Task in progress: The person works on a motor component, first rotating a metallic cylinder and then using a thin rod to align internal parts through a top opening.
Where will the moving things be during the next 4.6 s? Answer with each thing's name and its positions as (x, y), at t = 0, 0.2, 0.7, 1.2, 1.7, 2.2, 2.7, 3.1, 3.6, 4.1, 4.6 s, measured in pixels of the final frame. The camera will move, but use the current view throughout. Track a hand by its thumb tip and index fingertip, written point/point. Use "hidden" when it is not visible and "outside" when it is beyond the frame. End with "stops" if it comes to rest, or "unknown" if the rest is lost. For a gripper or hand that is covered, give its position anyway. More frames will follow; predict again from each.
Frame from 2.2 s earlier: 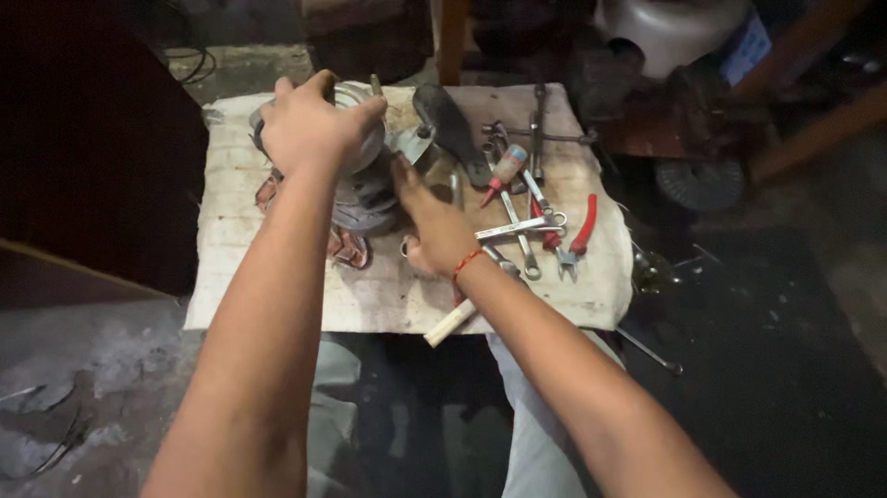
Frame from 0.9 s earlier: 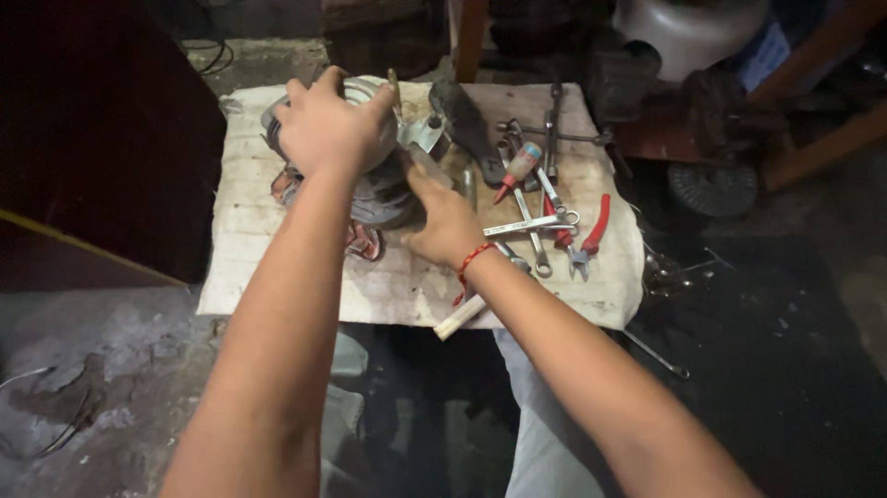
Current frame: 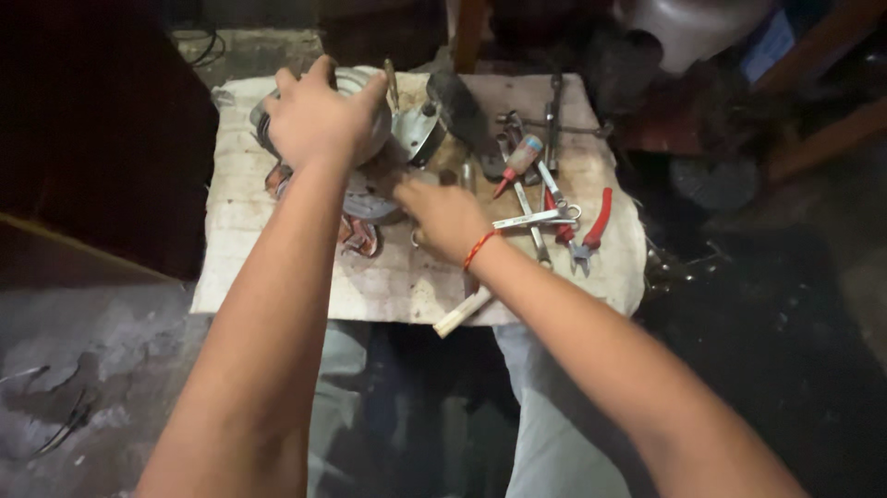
small piece of brown sandpaper: (410, 178) (391, 174) (400, 167) (402, 166) (402, 165) (403, 164) (398, 168) (403, 158) (410, 145) (417, 131) (404, 142)
left hand: (385, 81)/(325, 59) (395, 90)/(337, 63) (403, 95)/(343, 64) (401, 92)/(343, 67) (400, 87)/(342, 67) (399, 87)/(339, 67) (395, 75)/(336, 61) (403, 89)/(345, 63) (403, 76)/(343, 63) (384, 71)/(321, 58) (388, 81)/(326, 68)
right hand: (420, 226)/(405, 200) (414, 212)/(417, 207) (414, 218)/(413, 216) (421, 204)/(420, 195) (419, 201)/(422, 198) (423, 208)/(418, 200) (413, 207)/(388, 171) (372, 199)/(376, 206) (395, 184)/(399, 156) (432, 176)/(411, 135) (403, 181)/(396, 136)

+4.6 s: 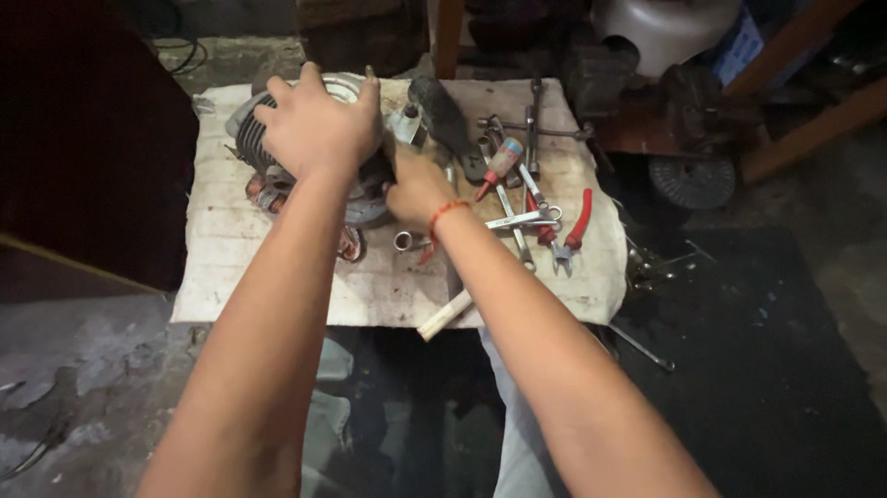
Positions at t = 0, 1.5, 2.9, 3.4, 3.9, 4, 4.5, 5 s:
small piece of brown sandpaper: (391, 147) (408, 131) (411, 130) (407, 141) (398, 144) (407, 151) hidden hidden
left hand: (373, 86)/(311, 73) (398, 102)/(344, 64) (403, 100)/(346, 61) (397, 96)/(344, 62) (384, 89)/(326, 57) (394, 93)/(335, 58) (396, 123)/(340, 52) (398, 126)/(345, 55)
right hand: (390, 185)/(383, 140) (361, 209)/(392, 146) (412, 205)/(412, 182) (412, 225)/(412, 188) (402, 217)/(405, 186) (410, 237)/(408, 186) (409, 196)/(399, 164) (386, 190)/(388, 156)

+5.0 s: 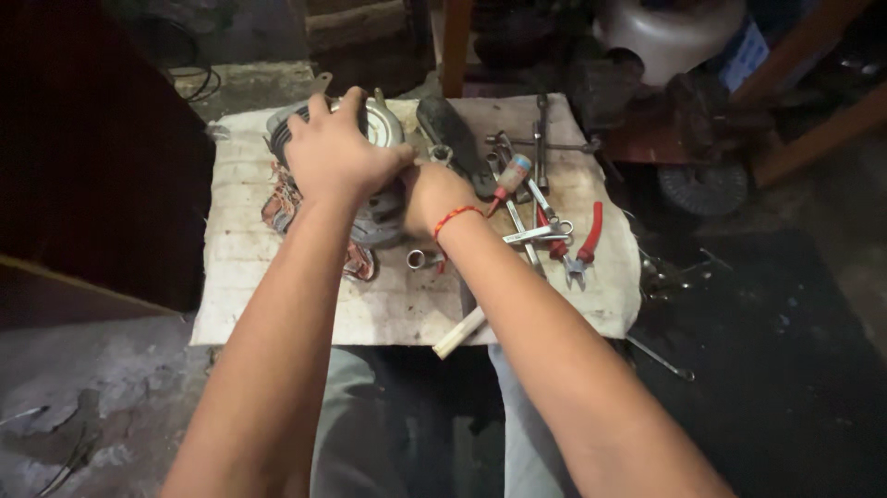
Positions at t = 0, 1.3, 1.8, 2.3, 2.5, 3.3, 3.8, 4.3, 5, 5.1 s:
small piece of brown sandpaper: hidden (429, 180) (429, 170) (423, 152) (421, 169) (429, 169) (423, 166) (420, 161) (421, 171) (423, 171)
right hand: (398, 215)/(398, 182) (420, 258)/(411, 168) (418, 252)/(419, 188) (402, 218)/(397, 175) (409, 235)/(400, 187) (424, 239)/(408, 179) (431, 230)/(411, 163) (413, 215)/(410, 182) (419, 232)/(408, 166) (425, 248)/(411, 166)

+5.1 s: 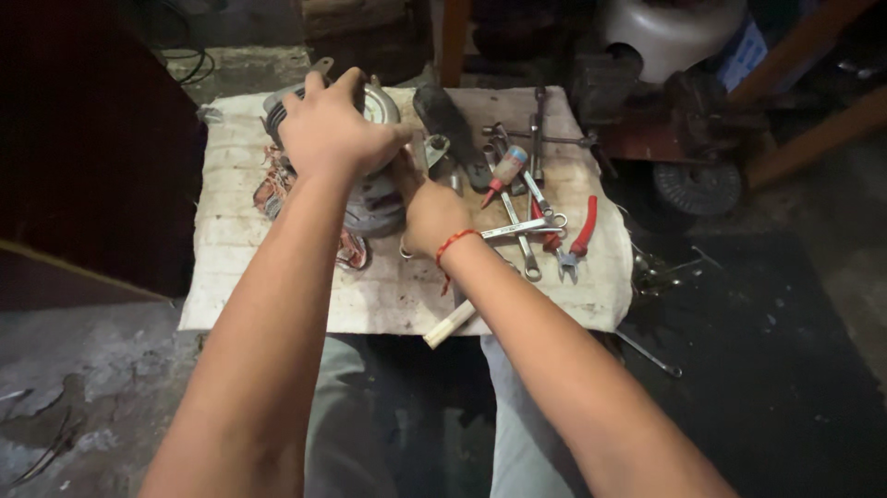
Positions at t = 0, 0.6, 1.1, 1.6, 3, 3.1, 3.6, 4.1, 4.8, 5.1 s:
small piece of brown sandpaper: (416, 158) (413, 166) (413, 159) (417, 133) (420, 166) (420, 168) (417, 143) (416, 140) (410, 136) (409, 149)
left hand: (409, 139)/(353, 76) (404, 138)/(348, 76) (403, 140)/(348, 78) (410, 138)/(352, 73) (419, 142)/(377, 73) (413, 142)/(369, 80) (404, 135)/(354, 73) (401, 134)/(353, 74) (397, 122)/(344, 73) (394, 123)/(341, 72)
right hand: (416, 235)/(404, 152) (415, 250)/(403, 159) (413, 229)/(396, 157) (409, 219)/(406, 123) (400, 206)/(401, 166) (403, 245)/(408, 159) (405, 212)/(405, 136) (407, 204)/(396, 137) (398, 207)/(394, 119) (413, 226)/(408, 164)

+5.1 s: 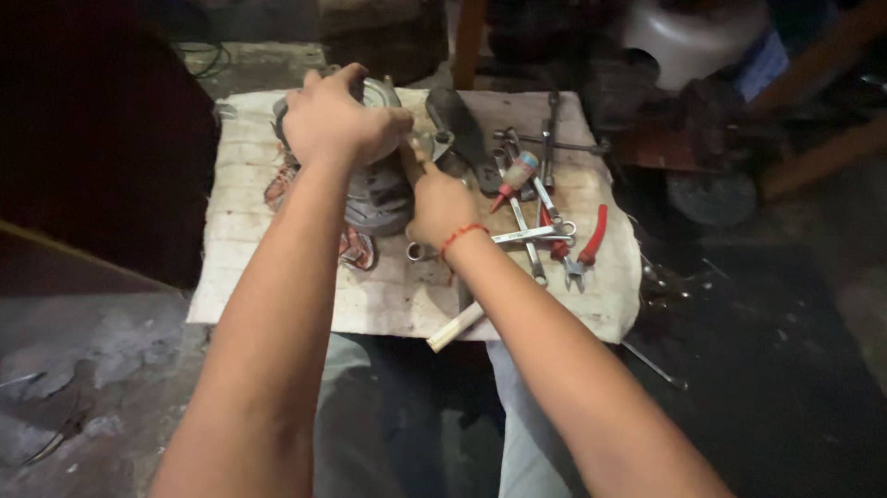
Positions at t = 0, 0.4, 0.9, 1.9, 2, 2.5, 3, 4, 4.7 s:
gray metal motor with pulley: (363, 154) (363, 156) (366, 154) (362, 159) (362, 157) (363, 156) (363, 156) (366, 157) (353, 132)
small piece of brown sandpaper: (420, 149) (420, 156) (427, 159) (440, 192) (441, 193) (435, 179) (481, 165) (425, 160) hidden
left hand: (405, 124)/(356, 72) (410, 136)/(353, 74) (425, 137)/(345, 70) (414, 138)/(342, 75) (413, 138)/(348, 77) (417, 137)/(354, 78) (411, 133)/(339, 74) (421, 142)/(353, 79) (418, 130)/(351, 64)
right hand: (421, 226)/(418, 164) (419, 216)/(409, 160) (425, 227)/(419, 165) (407, 258)/(420, 164) (413, 250)/(423, 162) (424, 224)/(429, 210) (469, 169)/(476, 153) (417, 167)/(426, 159) (431, 186)/(428, 175)

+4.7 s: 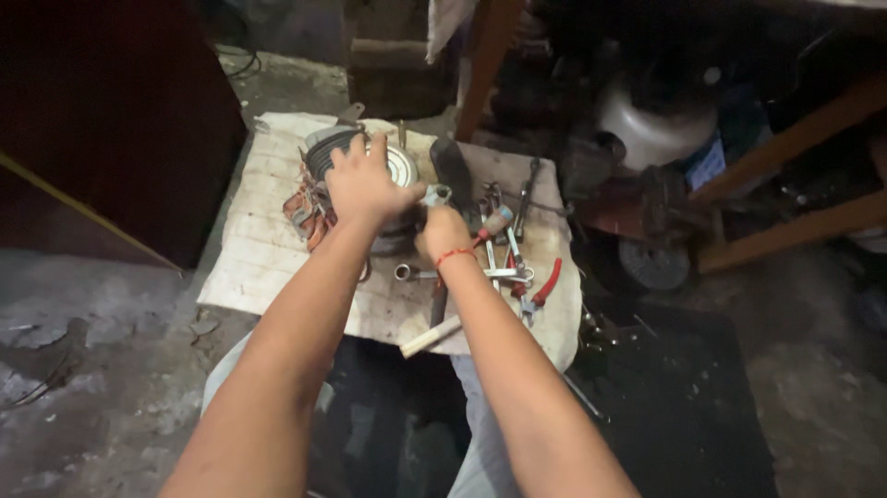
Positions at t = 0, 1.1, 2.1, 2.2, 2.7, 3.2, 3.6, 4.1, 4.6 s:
gray metal motor with pulley: (371, 185) (371, 200) stops
small piece of brown sandpaper: hidden (429, 200) (426, 203) (423, 206) (419, 212) (414, 218) (411, 223) (447, 201) (353, 131)
left hand: (422, 192)/(378, 134) (421, 183)/(372, 132) (420, 198)/(375, 147) (422, 194)/(369, 141) (415, 197)/(365, 143) (421, 200)/(372, 148) (411, 191)/(360, 142) (416, 189)/(365, 139) (400, 190)/(370, 121)
right hand: (424, 229)/(423, 220) (433, 200)/(430, 194) (419, 210)/(422, 207) (420, 210)/(419, 202) (418, 188)/(420, 187) (422, 202)/(421, 195) (417, 243)/(409, 227) (440, 202)/(439, 192) (374, 136)/(372, 125)

